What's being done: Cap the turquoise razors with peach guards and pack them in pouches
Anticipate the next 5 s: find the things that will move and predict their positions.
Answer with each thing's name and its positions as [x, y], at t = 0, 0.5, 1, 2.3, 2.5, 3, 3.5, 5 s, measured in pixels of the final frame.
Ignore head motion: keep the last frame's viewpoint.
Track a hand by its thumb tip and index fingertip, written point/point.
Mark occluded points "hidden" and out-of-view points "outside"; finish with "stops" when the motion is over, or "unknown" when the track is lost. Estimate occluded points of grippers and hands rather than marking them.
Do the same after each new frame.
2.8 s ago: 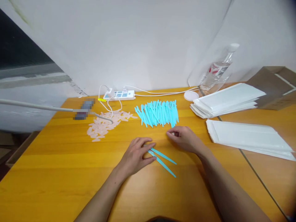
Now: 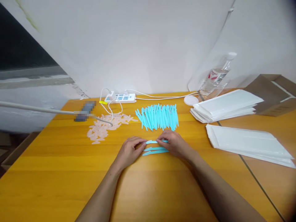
turquoise razor: [157, 142] [161, 147] [159, 148] stops
turquoise razor: hidden hidden [166, 118] [157, 136] [157, 135] [156, 136] [153, 137] [157, 138]
peach razor guard: hidden hidden hidden [132, 135] [133, 131] [132, 126] [136, 134] [145, 138]
left hand: [146, 144]/[148, 142] [154, 155]/[157, 150] [135, 139]/[138, 136] [133, 132]/[136, 131] [133, 132]/[133, 130] [131, 128]/[131, 125] [133, 130]/[130, 131] [143, 138]/[144, 137]
right hand: [159, 139]/[159, 143] [166, 124]/[168, 127] [166, 118]/[166, 121] [162, 135]/[163, 139] [162, 135]/[163, 138] [162, 136]/[163, 139] [159, 137]/[160, 140] [160, 138]/[162, 141]

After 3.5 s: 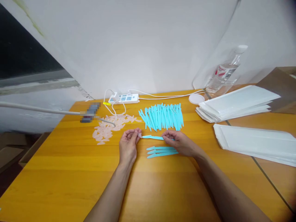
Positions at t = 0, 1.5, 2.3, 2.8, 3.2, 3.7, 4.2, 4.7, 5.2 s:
turquoise razor: [156, 138] [160, 140] [159, 139] [159, 145] [165, 148] [160, 148] stops
turquoise razor: hidden hidden hidden hidden hidden [168, 119] [165, 137] stops
peach razor guard: [140, 134] [149, 138] [147, 139] hidden hidden hidden hidden hidden hidden
peach razor guard: hidden hidden hidden hidden hidden hidden [140, 127] [148, 139] [151, 138]
left hand: [137, 130]/[134, 131] [147, 139]/[147, 138] [145, 138]/[145, 143] [155, 148]/[157, 140] [162, 156]/[168, 148] [129, 125]/[132, 122] [140, 129]/[141, 129] [147, 140]/[147, 137] [148, 140]/[148, 138]
right hand: [163, 138]/[164, 141] [164, 139]/[166, 142] [165, 138]/[166, 141] [165, 140]/[165, 144] [166, 117]/[169, 116] [168, 121]/[169, 124] [169, 137]/[169, 141] stops

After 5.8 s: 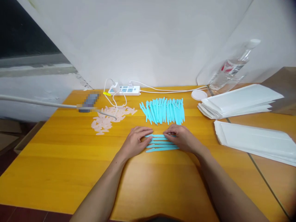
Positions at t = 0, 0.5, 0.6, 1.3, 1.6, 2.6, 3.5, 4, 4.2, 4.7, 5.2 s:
turquoise razor: [160, 136] [167, 136] [167, 136] [170, 144] [163, 144] stops
turquoise razor: hidden hidden hidden [184, 108] [183, 115] [164, 129] [164, 129] [164, 129] [165, 128] [161, 132] [164, 139]
peach razor guard: hidden hidden hidden hidden hidden [143, 129] [141, 127] [149, 128] [145, 126] [150, 131] hidden
left hand: [152, 138]/[155, 133] [162, 150]/[168, 142] [162, 150]/[168, 142] [164, 159]/[170, 150] [137, 125]/[140, 119] [139, 130]/[142, 123] [142, 125]/[141, 124] [147, 126]/[146, 124] [145, 125]/[143, 122] [153, 131]/[154, 128] [154, 139]/[160, 140]
right hand: [166, 133]/[164, 137] [183, 117]/[186, 117] [181, 116]/[184, 117] [179, 117]/[180, 120] [182, 113]/[183, 116] [168, 128]/[165, 130] [168, 128]/[165, 130] [169, 128]/[165, 130] [168, 128]/[165, 129] [164, 131]/[161, 132] [181, 117]/[182, 120]

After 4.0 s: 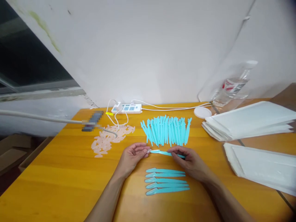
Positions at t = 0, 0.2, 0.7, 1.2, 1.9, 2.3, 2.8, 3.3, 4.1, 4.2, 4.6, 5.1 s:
turquoise razor: [166, 154] [167, 152] [162, 156] [166, 166] [164, 171] stops
turquoise razor: [187, 131] [187, 131] [187, 131] [187, 131] [190, 130] [194, 127] [164, 148] [166, 151] [164, 155] [164, 156] [163, 160] [169, 170]
peach razor guard: hidden hidden hidden hidden hidden hidden [105, 154] [103, 160] [147, 154] [148, 154] [152, 160] hidden
left hand: [147, 149]/[146, 146] [145, 148]/[143, 144] [154, 155]/[155, 151] [155, 165]/[162, 166] [155, 161]/[163, 160] [115, 147]/[118, 142] [103, 156]/[106, 153] [103, 161]/[103, 157] [144, 154]/[145, 153] [145, 155]/[147, 154] [149, 160]/[151, 160] [154, 168]/[161, 167]
right hand: [171, 152]/[168, 154] [171, 152]/[168, 153] [166, 156]/[163, 156] [184, 139]/[187, 142] [189, 131]/[191, 135] [195, 134]/[196, 135] [166, 148]/[171, 156] [167, 153]/[168, 157] [167, 157]/[177, 166] [166, 157]/[177, 166] [164, 159]/[166, 164] [181, 134]/[187, 137]

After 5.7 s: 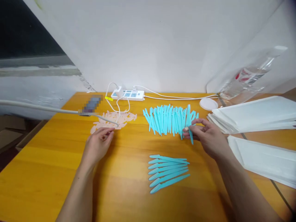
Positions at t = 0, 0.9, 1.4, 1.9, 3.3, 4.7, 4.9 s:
turquoise razor: [190, 126] [167, 144] [167, 143] [169, 146] [168, 156] stops
turquoise razor: hidden hidden hidden hidden [180, 125] [167, 143] [168, 146]
peach razor guard: hidden hidden [147, 139] [157, 144] hidden hidden hidden
peach razor guard: hidden hidden hidden hidden hidden [146, 140] [155, 144]
left hand: [115, 133]/[117, 130] [135, 134]/[135, 132] [144, 139]/[144, 138] [155, 146]/[155, 145] [146, 144]/[151, 141] [145, 141]/[143, 141] [152, 144]/[150, 145]
right hand: [188, 126]/[191, 126] [170, 145]/[169, 150] [171, 143]/[172, 152] [170, 145]/[169, 152] [180, 127]/[181, 129] [174, 145]/[173, 149] [173, 146]/[172, 150]

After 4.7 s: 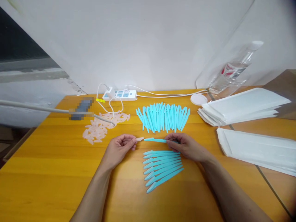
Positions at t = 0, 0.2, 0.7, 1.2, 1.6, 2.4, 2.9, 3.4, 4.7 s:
turquoise razor: [160, 141] [161, 143] [165, 149] [164, 149] [164, 151] [159, 149] [157, 149] [140, 151] [223, 169]
peach razor guard: [140, 139] [148, 142] hidden hidden hidden hidden hidden hidden hidden
white pouch: [259, 149] [259, 149] [259, 149] [259, 150] [259, 151] [193, 158] [201, 154] [209, 159] [236, 165]
left hand: [138, 140]/[137, 140] [145, 143]/[144, 144] [154, 160]/[157, 148] [151, 155]/[155, 151] [146, 150]/[150, 145] [169, 147]/[167, 140] [143, 148]/[145, 151] [125, 148]/[127, 147] [159, 146]/[161, 146]
right hand: [166, 142]/[166, 145] [166, 143]/[165, 147] [192, 155]/[186, 140] unknown

